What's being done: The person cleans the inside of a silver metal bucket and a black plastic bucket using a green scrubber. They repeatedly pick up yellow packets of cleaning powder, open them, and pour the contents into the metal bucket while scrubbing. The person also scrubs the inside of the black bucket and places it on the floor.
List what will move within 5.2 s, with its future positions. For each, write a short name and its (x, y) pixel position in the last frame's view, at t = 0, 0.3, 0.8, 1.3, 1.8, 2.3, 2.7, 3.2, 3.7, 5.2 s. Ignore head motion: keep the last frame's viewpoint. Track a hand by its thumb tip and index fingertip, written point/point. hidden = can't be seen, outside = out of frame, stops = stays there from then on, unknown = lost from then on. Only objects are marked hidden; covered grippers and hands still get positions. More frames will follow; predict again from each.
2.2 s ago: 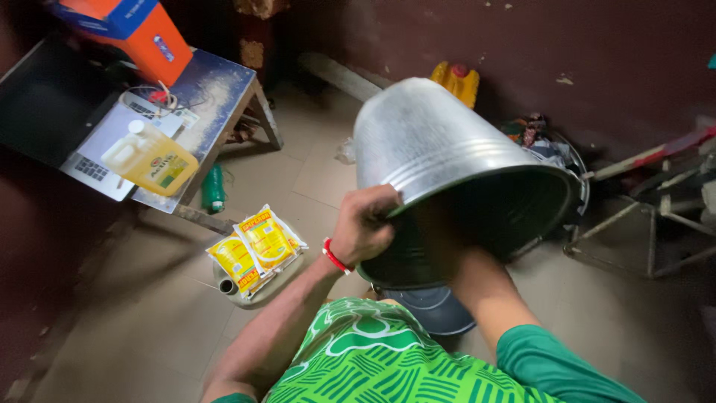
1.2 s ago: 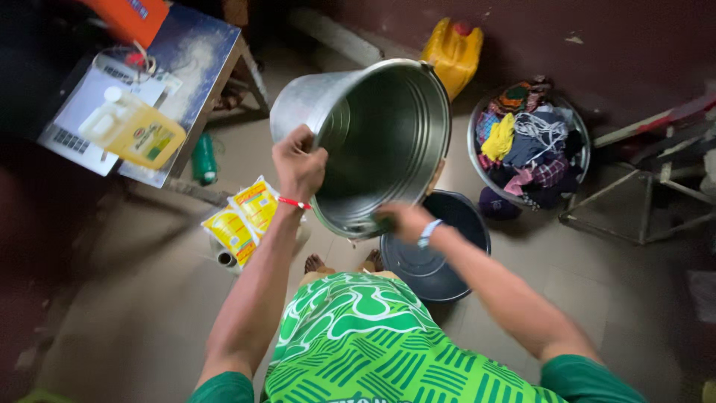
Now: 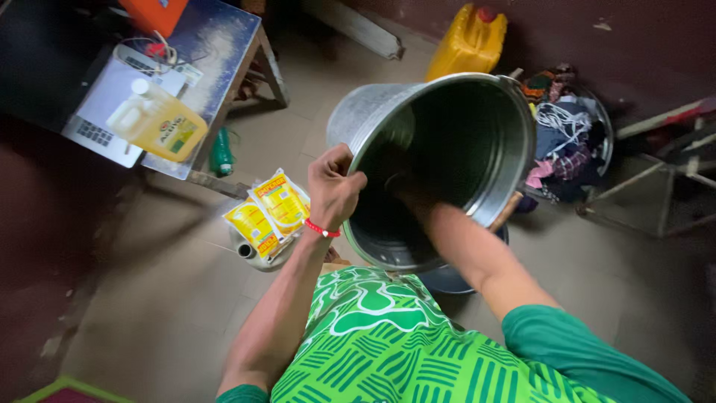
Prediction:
silver metal bucket: (431, 170) (410, 149) (383, 138) (379, 120) (380, 119) (382, 118) (389, 123) stops
green scrubbing cloth: (367, 205) (357, 201) (440, 136) (455, 125) (430, 115) (425, 120) (431, 124) (408, 131) (371, 149) (354, 211)
left hand: (356, 176)/(341, 176) (344, 161)/(337, 159) (324, 159)/(316, 158) (323, 122)/(312, 125) (338, 139)/(332, 138) (348, 129)/(343, 131) (357, 136)/(350, 133) (376, 135)/(379, 140) (357, 142)/(367, 142) (323, 216)/(318, 220)
right hand: (364, 167)/(362, 157) (365, 223)/(362, 216) (448, 153)/(447, 139) (443, 119)/(451, 122) (427, 106)/(429, 112) (423, 125)/(424, 119) (425, 127)/(428, 122) (405, 124)/(405, 125) (371, 137)/(373, 126) (356, 215)/(350, 200)

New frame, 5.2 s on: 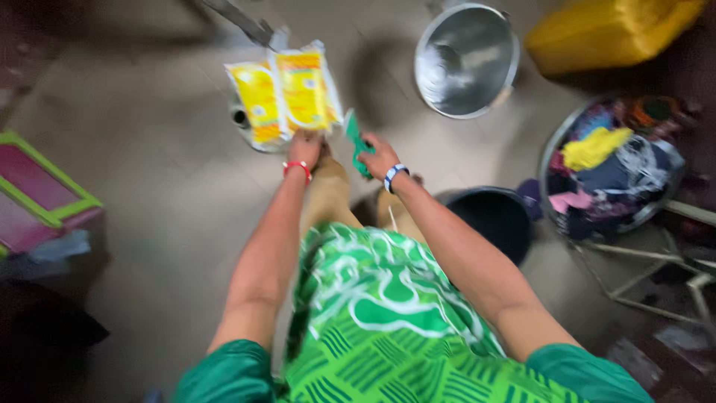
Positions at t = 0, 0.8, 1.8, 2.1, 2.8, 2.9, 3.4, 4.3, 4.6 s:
green scrubbing cloth: (359, 148) (319, 114) (414, 96) (458, 94) (445, 187) (478, 163) (498, 92) (504, 127) (379, 166)
yellow Emperor packet: (305, 90) (312, 98) (373, 125) (401, 97) (417, 10) (418, 27) (428, 90) (443, 33) (428, 89)
left hand: (323, 131)/(315, 131) (298, 128)/(291, 123) (363, 93)/(376, 79) (393, 54)/(411, 62) outside outside (457, 43)/(479, 54) outside/(462, 31) (443, 41)/(481, 88)
right hand: (359, 153)/(361, 132) (312, 123)/(323, 114) (398, 130)/(427, 100) (442, 128)/(448, 105) (448, 162)/(455, 146) (484, 152)/(492, 140) (461, 126)/(508, 86) (499, 98)/(505, 113) (394, 174)/(386, 156)

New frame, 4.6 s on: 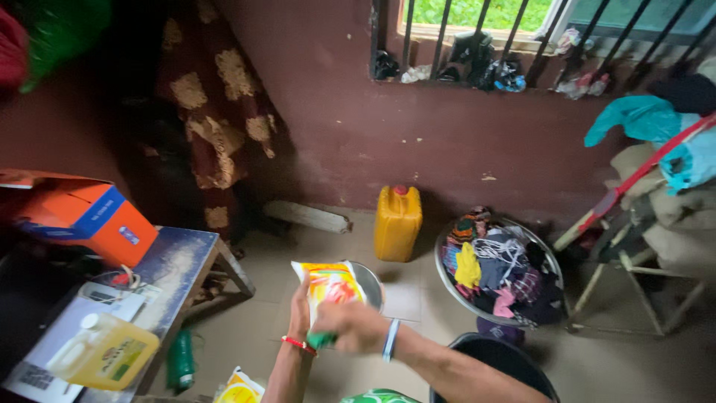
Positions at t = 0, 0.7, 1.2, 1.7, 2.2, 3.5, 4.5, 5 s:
green scrubbing cloth: (322, 338) (327, 262) (352, 232) (350, 231) (311, 270) (384, 255) (357, 255) (394, 262)
yellow Emperor packet: (331, 291) (325, 278) (340, 290) (341, 290) (339, 261) (296, 269) (344, 292) (351, 270)
left hand: (303, 270)/(338, 268) (308, 260)/(321, 246) (316, 277)/(331, 265) (325, 275)/(334, 256) (317, 268)/(314, 255) (250, 269)/(272, 247) (312, 280)/(326, 263) (327, 258)/(341, 253)
right hand: (334, 335)/(320, 330) (329, 278)/(331, 236) (337, 237)/(335, 227) (334, 229)/(335, 236) (330, 271)/(329, 239) (372, 249)/(374, 229) (354, 257)/(353, 254) (394, 268)/(384, 247)

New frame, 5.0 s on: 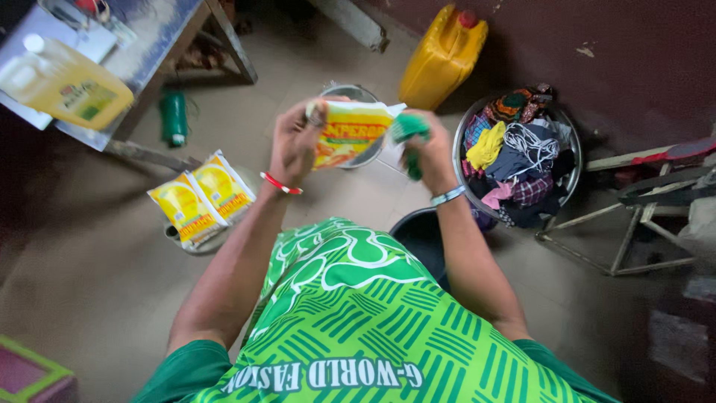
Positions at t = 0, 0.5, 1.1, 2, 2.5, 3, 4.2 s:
green scrubbing cloth: (409, 137) (390, 154) (406, 128) hidden hidden (412, 125) hidden
yellow Emperor packet: (350, 132) (352, 151) (376, 129) (379, 117) (385, 129) (383, 129) (371, 123)
left hand: (322, 102)/(346, 101) (318, 122)/(337, 127) (359, 105)/(363, 117) (373, 109)/(369, 100) (378, 118)/(376, 117) (378, 131)/(379, 125) (366, 126)/(366, 113)
right hand: (406, 144)/(406, 113) (369, 156)/(364, 162) (391, 126)/(391, 124) (390, 125)/(394, 124) (393, 124)/(396, 122) (389, 126)/(391, 126) (378, 131)/(376, 124)

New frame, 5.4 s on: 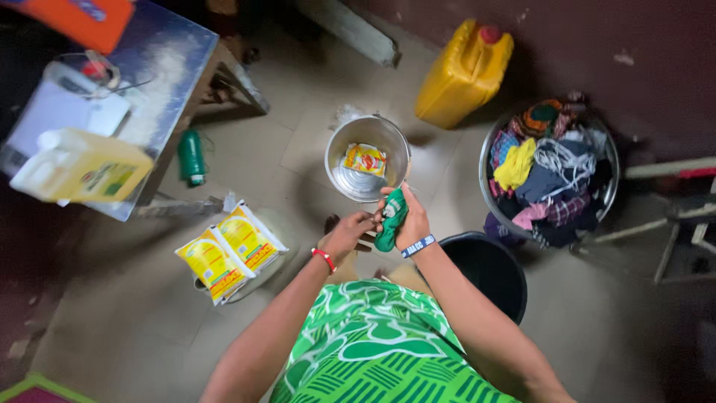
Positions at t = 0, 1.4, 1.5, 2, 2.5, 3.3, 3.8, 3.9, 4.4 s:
green scrubbing cloth: (392, 218) (286, 266) (285, 268) (324, 271) (308, 257) (355, 280) (270, 254) hidden hidden
yellow Emperor packet: hidden (223, 250) (229, 248) (243, 246) (248, 239) (293, 278) (277, 285) (267, 292) (310, 316)
left hand: (373, 217)/(377, 221) (259, 265)/(260, 268) (259, 264)/(246, 273) (260, 256)/(254, 255) (281, 282)/(281, 266) (241, 233)/(286, 213) (245, 228)/(281, 214) (243, 232)/(281, 219) (297, 265)/(329, 259)
right hand: (407, 184)/(385, 190) (269, 266)/(273, 259) (270, 268)/(273, 260) (309, 270)/(314, 263) (288, 235)/(292, 230) (359, 259)/(342, 206) (269, 261)/(283, 210) (261, 267)/(275, 214) (322, 299)/(333, 250)

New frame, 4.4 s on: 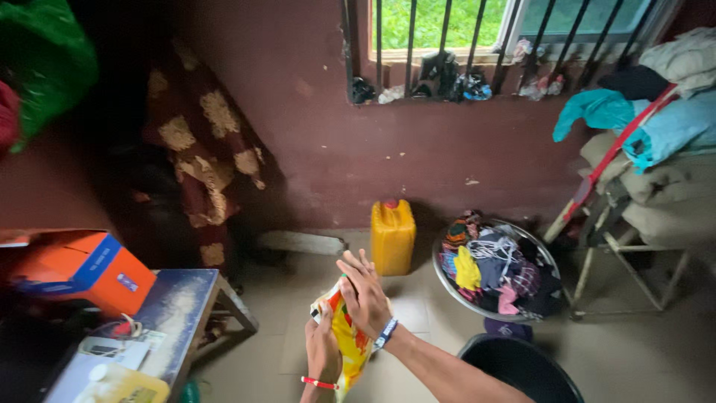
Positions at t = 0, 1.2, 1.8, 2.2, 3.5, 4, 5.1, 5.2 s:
green scrubbing cloth: hidden hidden hidden hidden (340, 325) (366, 313) (361, 325) (362, 323)
yellow Emperor packet: (348, 336) (343, 382) (356, 369) (368, 354) (363, 361) (362, 350) (360, 377) (361, 377)
left hand: (325, 304)/(341, 296) (328, 345)/(339, 338) (345, 337)/(360, 338) (353, 337)/(366, 342) (324, 326)/(343, 321) (331, 323)/(348, 311) (329, 342)/(346, 336) (335, 340)/(349, 335)
right hand: (341, 287)/(335, 265) (330, 313)/(319, 308) (354, 303)/(343, 297) (383, 295)/(382, 302) (354, 327)/(348, 306) (362, 323)/(362, 310) (355, 330)/(359, 317) (357, 326)/(361, 316)

